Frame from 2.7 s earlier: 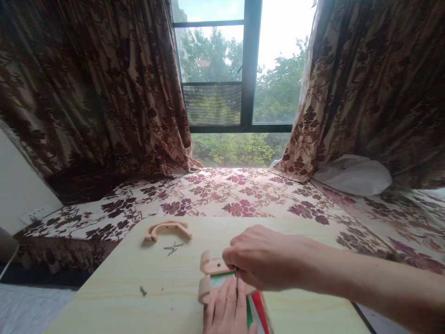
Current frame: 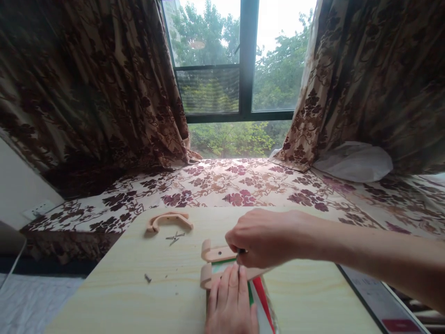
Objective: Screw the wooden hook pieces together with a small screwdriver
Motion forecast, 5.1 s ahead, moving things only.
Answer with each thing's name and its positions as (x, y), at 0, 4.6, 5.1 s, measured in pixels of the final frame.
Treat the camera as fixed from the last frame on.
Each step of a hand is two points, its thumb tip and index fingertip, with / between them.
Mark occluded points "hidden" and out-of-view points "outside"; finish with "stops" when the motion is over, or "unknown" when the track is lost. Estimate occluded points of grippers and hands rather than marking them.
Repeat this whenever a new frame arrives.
right hand: (249, 254)/(243, 255) (249, 254)/(252, 255) (245, 251)/(245, 258)

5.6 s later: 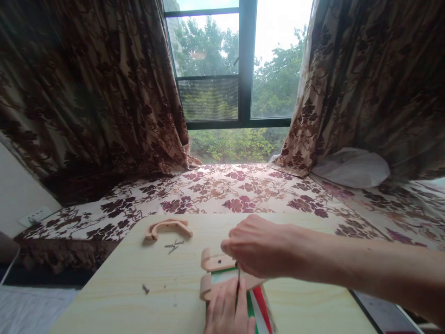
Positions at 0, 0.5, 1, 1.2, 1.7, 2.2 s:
small screwdriver: (238, 268) (241, 278) (241, 274) (241, 276) (241, 271) (241, 270)
left hand: (235, 311)/(242, 283) (247, 317)/(246, 282) (247, 318)/(246, 283) (247, 317)/(246, 283) (245, 316)/(244, 283) (247, 319)/(246, 285)
right hand: (245, 254)/(244, 258) (239, 260)/(245, 265) (238, 259)/(245, 266) (241, 261)/(248, 270) (248, 257)/(250, 267) (248, 257)/(255, 265)

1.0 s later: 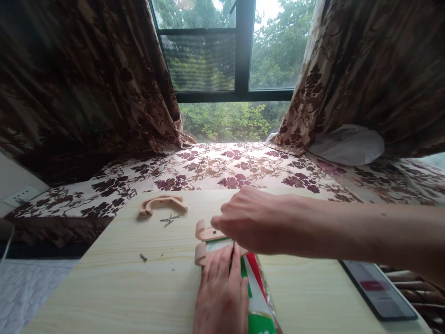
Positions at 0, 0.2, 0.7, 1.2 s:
right hand: (230, 230)/(238, 237) (234, 232)/(240, 239) (241, 228)/(243, 237) (241, 228)/(248, 235)

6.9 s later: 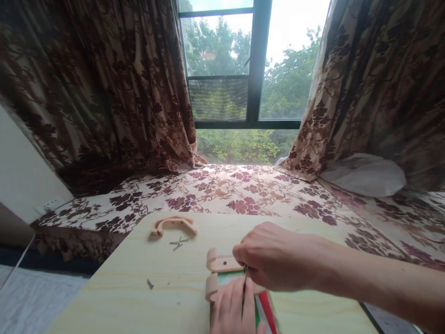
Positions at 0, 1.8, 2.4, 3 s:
small screwdriver: (247, 270) (246, 276) stops
flat wooden hook piece: (221, 289) (221, 289) (249, 299) (251, 298)
left hand: (262, 316)/(248, 285) (251, 333)/(258, 321) (239, 308)/(239, 291) (238, 295)/(244, 302)
right hand: (256, 267)/(257, 271) (256, 268)/(254, 271) (255, 274)/(252, 276) (256, 276)/(246, 276)

